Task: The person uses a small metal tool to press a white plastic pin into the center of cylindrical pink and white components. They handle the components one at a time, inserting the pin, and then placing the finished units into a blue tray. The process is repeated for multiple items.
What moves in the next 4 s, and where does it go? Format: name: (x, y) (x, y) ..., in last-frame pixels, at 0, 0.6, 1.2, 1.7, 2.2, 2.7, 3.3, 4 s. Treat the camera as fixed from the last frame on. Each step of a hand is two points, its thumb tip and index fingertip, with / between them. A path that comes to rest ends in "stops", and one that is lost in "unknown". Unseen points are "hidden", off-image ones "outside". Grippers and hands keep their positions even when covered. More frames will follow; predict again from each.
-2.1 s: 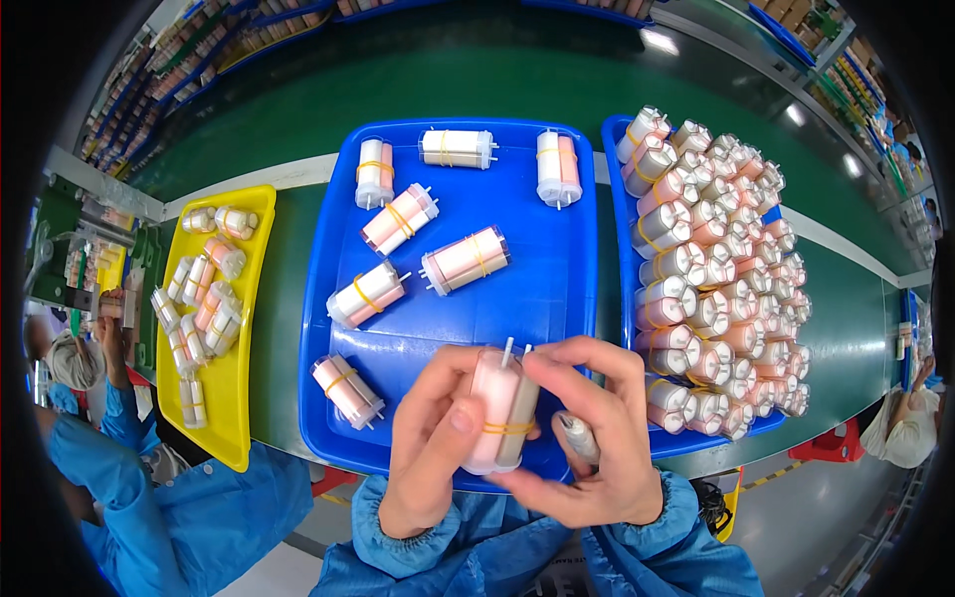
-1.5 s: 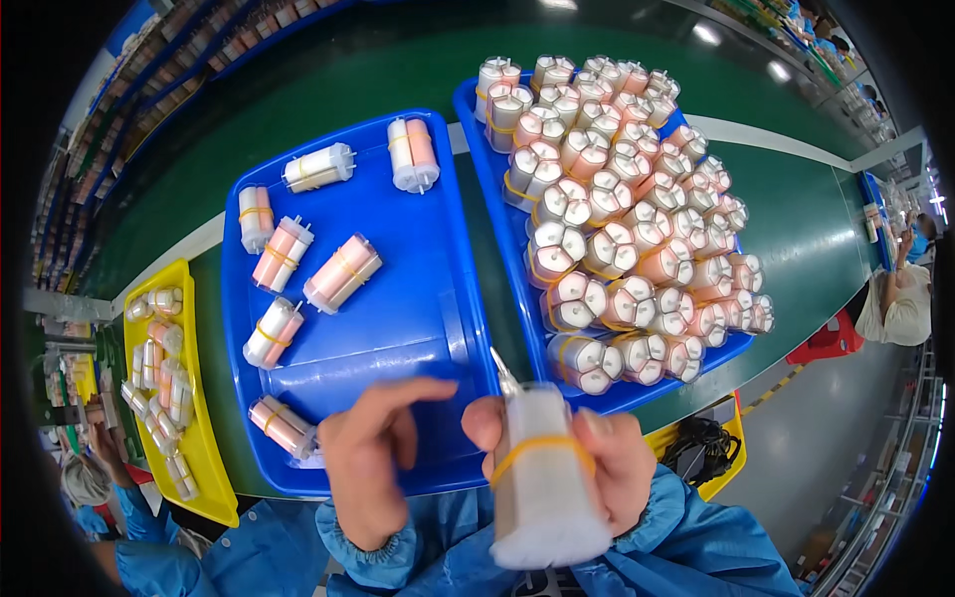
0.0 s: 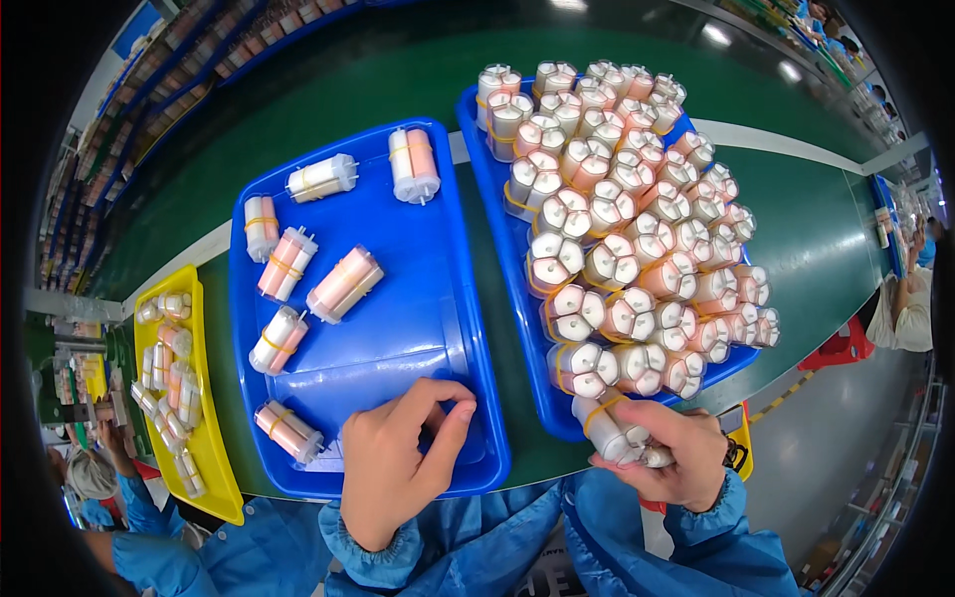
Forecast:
rubber-banded pink and white tube bundle: (609, 428) (755, 381) (732, 368) (787, 339) (781, 310) (822, 335) (788, 289) (785, 283)
small metal tool with white wrapped handle: (654, 455) (712, 422) (759, 388) (814, 361) (811, 335) (851, 370) (793, 263) (793, 266)
left hand: (460, 406)/(459, 400) (457, 404)/(452, 407) (451, 403)/(449, 408) stops
right hand: (598, 465)/(619, 400) (748, 411)/(790, 362) (704, 391)/(748, 345) (789, 349)/(807, 326) (782, 325)/(802, 292) (831, 347)/(845, 326) (757, 300)/(770, 265) (761, 289)/(765, 251)

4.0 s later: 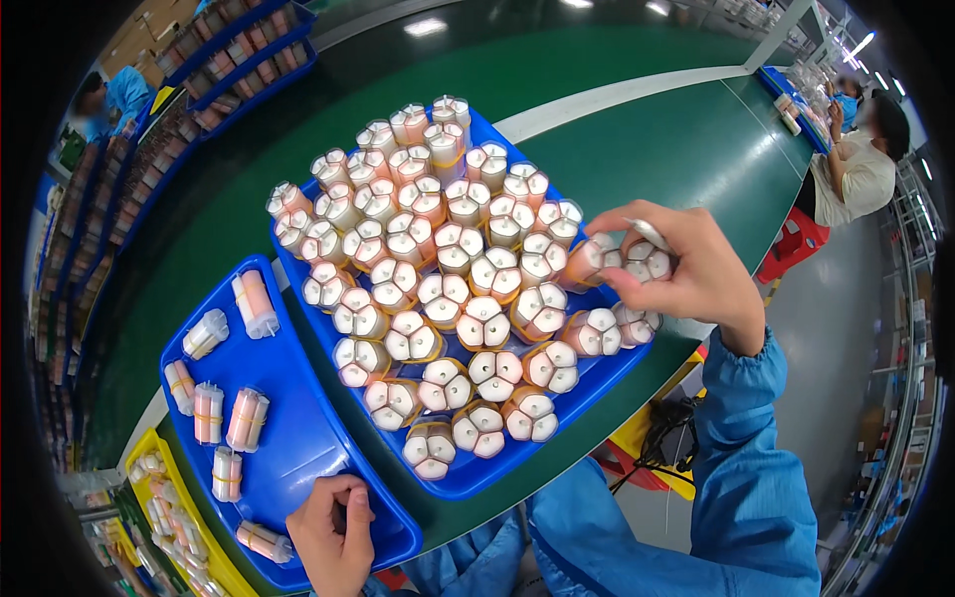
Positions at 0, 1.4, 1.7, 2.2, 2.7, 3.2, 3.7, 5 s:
rubber-banded pink and white tube bundle: (645, 258) (643, 299) (612, 264) (561, 265) (552, 265) (549, 265) (549, 262) (521, 293)
small metal tool with white wrapped handle: (649, 234) (630, 275) (586, 230) (509, 235) (505, 237) (501, 239) (497, 236) (473, 283)
right hand: (614, 280)/(608, 234) (621, 329)/(622, 263) (600, 296)/(585, 216) (569, 287)/(544, 217) (572, 276)/(535, 215) (571, 282)/(526, 219) (565, 288)/(520, 221) (560, 289)/(515, 240)

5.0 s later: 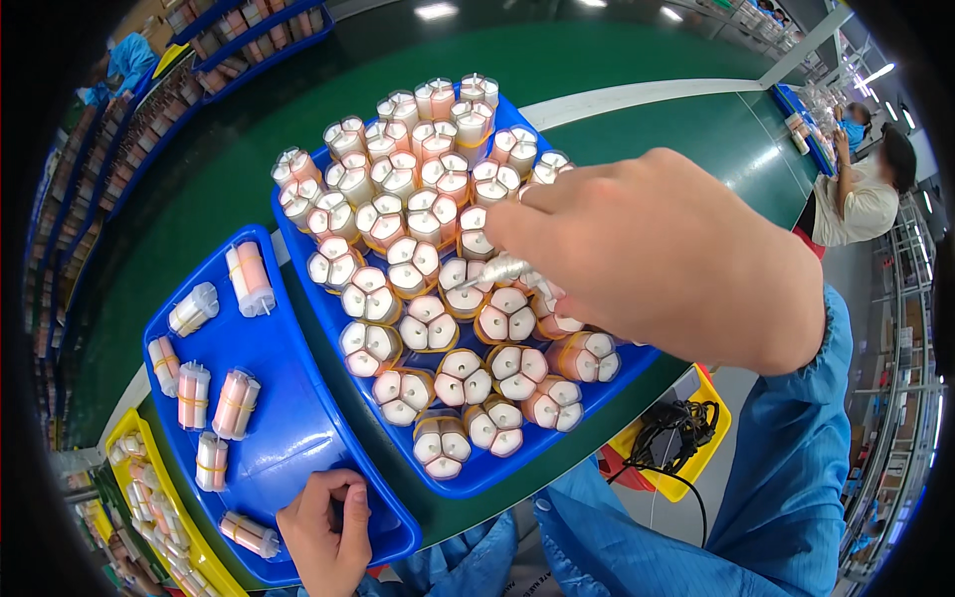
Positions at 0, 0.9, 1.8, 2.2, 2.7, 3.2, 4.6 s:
rubber-banded pink and white tube bundle: (549, 287) hidden (557, 249) (568, 249) (582, 245) (743, 288) (488, 570)
small metal tool with white wrapped handle: (498, 272) (502, 277) (506, 230) (519, 228) (540, 222) (740, 257) (530, 500)
left hand: (353, 485)/(355, 491) (356, 485)/(356, 489) (357, 486)/(358, 491) (357, 486)/(357, 490) (355, 485)/(357, 491) (354, 486)/(356, 492) (366, 579)/(454, 519)
right hand: (587, 285)/(549, 230) (584, 301)/(557, 236) (577, 275)/(525, 202) (583, 272)/(533, 199) (602, 266)/(564, 194) (701, 341)/(717, 262) outside/(444, 498)

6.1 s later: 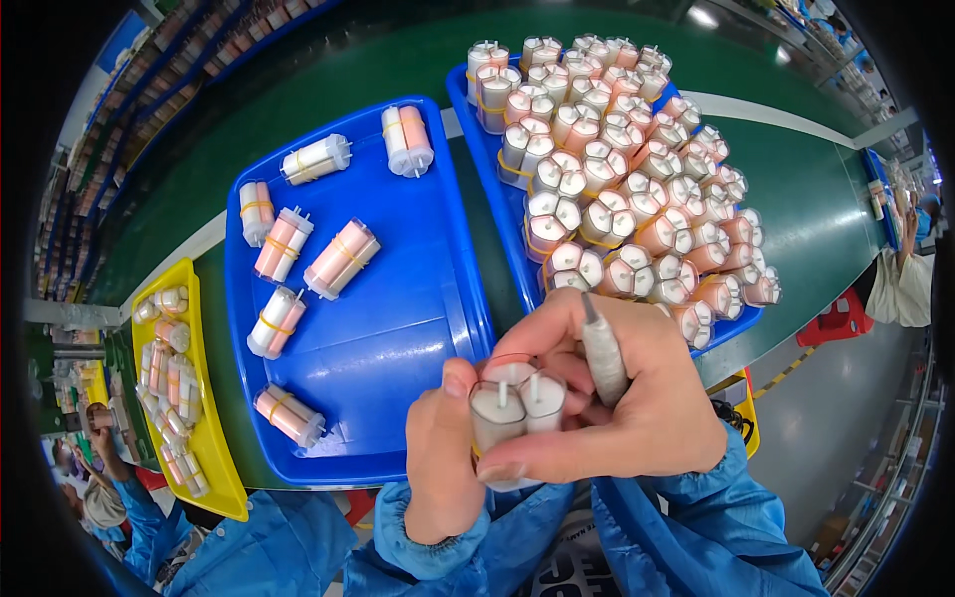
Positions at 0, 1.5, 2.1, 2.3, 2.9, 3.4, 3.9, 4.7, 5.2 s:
rubber-banded pink and white tube bundle: (515, 422) (795, 349) (760, 342) (759, 339) (741, 307) (726, 314) stops
small metal tool with white wrapped handle: (601, 351) (855, 355) (809, 369) (808, 362) (776, 334) (755, 336) (754, 339) (824, 301) (766, 338)
left hand: (425, 361)/(527, 374) (510, 378)/(511, 393) (505, 379)/(503, 396) (507, 378)/(505, 395) (516, 380)/(509, 397) (509, 377)/(506, 394) (510, 378)/(505, 392) (519, 381)/(512, 398) (519, 379)/(513, 394)
right hand: (510, 448)/(505, 359) (825, 375)/(826, 304) (757, 378)/(796, 328) (762, 372)/(792, 320) (737, 334)/(762, 277) (721, 345)/(731, 295) (711, 354)/(732, 302) (801, 283)/(804, 266) (728, 326)/(758, 304)

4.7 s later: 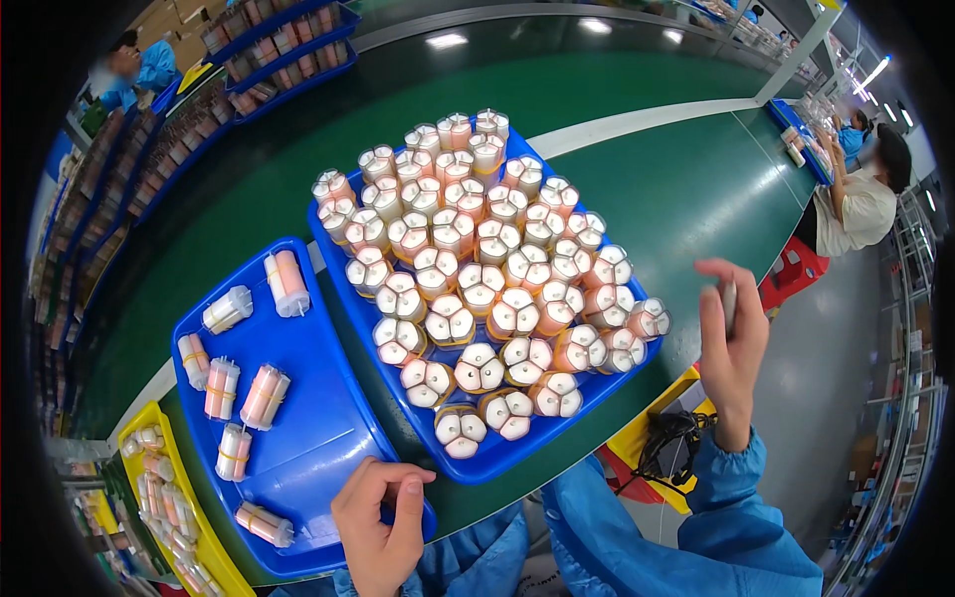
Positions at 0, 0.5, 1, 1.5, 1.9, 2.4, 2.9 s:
rubber-banded pink and white tube bundle: (619, 351) (623, 355) (624, 363) (687, 392) (662, 402) (672, 394) (616, 356)
small metal tool with white wrapped handle: (728, 304) (663, 369) (668, 380) hidden hidden hidden (645, 384)
right hand: (696, 296)/(696, 276) (617, 371)/(645, 338) (618, 406)/(640, 341) (716, 336)/(653, 379) (693, 342)/(633, 409) (729, 380)/(664, 366) (611, 390)/(627, 334)

